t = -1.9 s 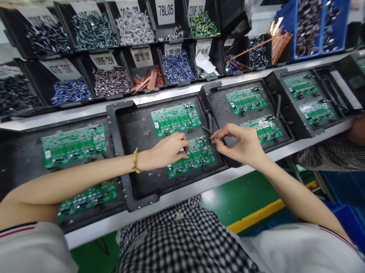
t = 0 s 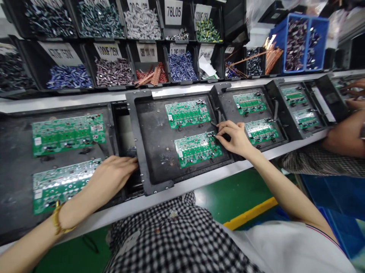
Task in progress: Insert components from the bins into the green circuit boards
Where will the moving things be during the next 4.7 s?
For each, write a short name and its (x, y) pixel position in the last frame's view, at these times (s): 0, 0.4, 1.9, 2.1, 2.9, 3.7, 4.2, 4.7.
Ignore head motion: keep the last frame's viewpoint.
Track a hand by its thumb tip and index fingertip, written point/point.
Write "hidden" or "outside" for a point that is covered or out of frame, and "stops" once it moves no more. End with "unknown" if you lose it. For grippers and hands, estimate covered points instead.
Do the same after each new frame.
black tray with two green circuit boards: (57, 163) (61, 165) (65, 162) stops
bunch of copper strips: (154, 76) (154, 76) (152, 73) (158, 76) (157, 76) (136, 67) (153, 99) (154, 99)
left hand: (131, 168)/(135, 169) (121, 196)/(113, 200) (144, 69)/(142, 76) (159, 77)/(158, 76) (168, 81)/(165, 91) (145, 73)/(146, 77) (157, 105)/(156, 112) (166, 106)/(163, 112)
right hand: (219, 137)/(219, 138) (218, 136)/(219, 137) (191, 119)/(191, 117) (168, 92)/(168, 94) (164, 70)/(167, 79) (191, 88)/(182, 90) (183, 109)/(174, 113) (182, 107)/(174, 107)

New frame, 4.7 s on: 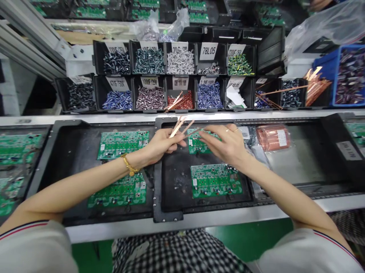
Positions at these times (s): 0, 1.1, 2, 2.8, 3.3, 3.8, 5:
black tray with two green circuit boards: (202, 164) (202, 164) (202, 164) (202, 164) (202, 164) (213, 163) (269, 158)
black tray with two green circuit boards: (18, 171) (18, 171) (18, 171) (18, 171) hidden hidden (77, 170)
bunch of copper strips: (179, 128) (186, 132) (189, 144) (149, 143) hidden hidden (153, 131)
left hand: (189, 136)/(185, 142) (190, 140)/(190, 147) (192, 152)/(194, 151) (150, 152)/(158, 150) unknown
right hand: (204, 138)/(196, 135) (214, 147)/(205, 144) (220, 175)/(207, 174) (223, 176)/(213, 177) (221, 187)/(206, 185) (238, 188)/(221, 185) (186, 133)/(182, 136)

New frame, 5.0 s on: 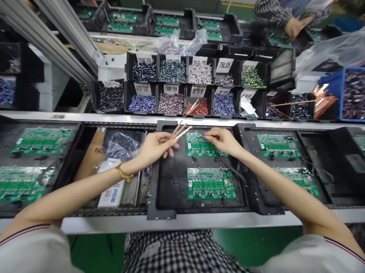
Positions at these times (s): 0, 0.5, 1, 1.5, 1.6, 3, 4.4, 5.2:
bunch of copper strips: (180, 132) (180, 132) (192, 133) (185, 130) (187, 131) (193, 146) hidden hidden
handful of small dark capacitors: hidden hidden hidden hidden hidden hidden (161, 86) (219, 177)
left hand: (179, 140)/(178, 142) (179, 136)/(178, 140) (189, 138)/(187, 141) (184, 135)/(187, 137) (184, 136)/(187, 139) (190, 154)/(192, 154) (159, 74)/(165, 83) (229, 164)/(219, 187)
right hand: (206, 136)/(200, 138) (202, 140)/(198, 143) (198, 140)/(195, 142) (216, 148)/(201, 149) (216, 148)/(201, 150) (213, 179)/(200, 177) (218, 184)/(205, 177) (222, 176)/(221, 175)

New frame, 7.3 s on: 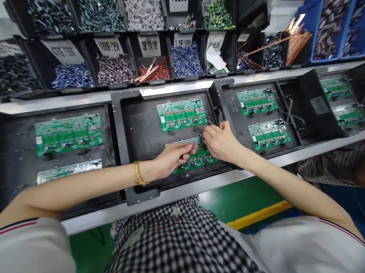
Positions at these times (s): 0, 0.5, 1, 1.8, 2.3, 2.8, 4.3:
handful of small dark capacitors: (186, 154) (188, 142) (180, 115) (179, 115) hidden hidden hidden
left hand: (195, 146)/(199, 149) (194, 126)/(192, 142) (187, 112)/(193, 109) (183, 105)/(190, 109) (131, 42)/(140, 44) (184, 57)/(182, 46) (188, 100)/(189, 110)
right hand: (208, 140)/(206, 140) (195, 136)/(193, 137) (197, 96)/(197, 102) (193, 99)/(193, 102) (196, 99)/(195, 101) (195, 100)/(195, 103) (201, 95)/(200, 99)

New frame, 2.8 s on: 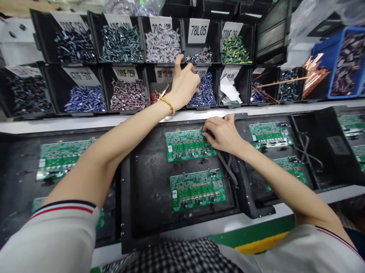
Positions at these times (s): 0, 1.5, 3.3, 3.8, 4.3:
left hand: (198, 88)/(198, 80) (199, 137)/(200, 148) unknown
right hand: (206, 132)/(205, 133) (213, 129)/(211, 131) (220, 164)/(217, 167) (218, 169)/(217, 171) (217, 169)/(216, 171)

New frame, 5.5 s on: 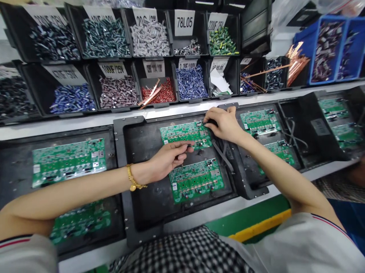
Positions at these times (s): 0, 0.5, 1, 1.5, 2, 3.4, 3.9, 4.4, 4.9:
few black cylindrical capacitors: (185, 150) (179, 154) (162, 176) (161, 171) (174, 172) hidden hidden hidden hidden
left hand: (189, 146)/(194, 146) (180, 147)/(186, 153) (164, 168)/(171, 171) (162, 164)/(168, 166) (178, 158)/(179, 172) unknown
right hand: (208, 123)/(205, 124) (203, 125)/(204, 125) (167, 146)/(166, 146) (167, 146)/(167, 146) (180, 168)/(181, 166) (187, 188)/(186, 188) (179, 193)/(178, 193) (179, 191)/(179, 192) (182, 185)/(186, 180)

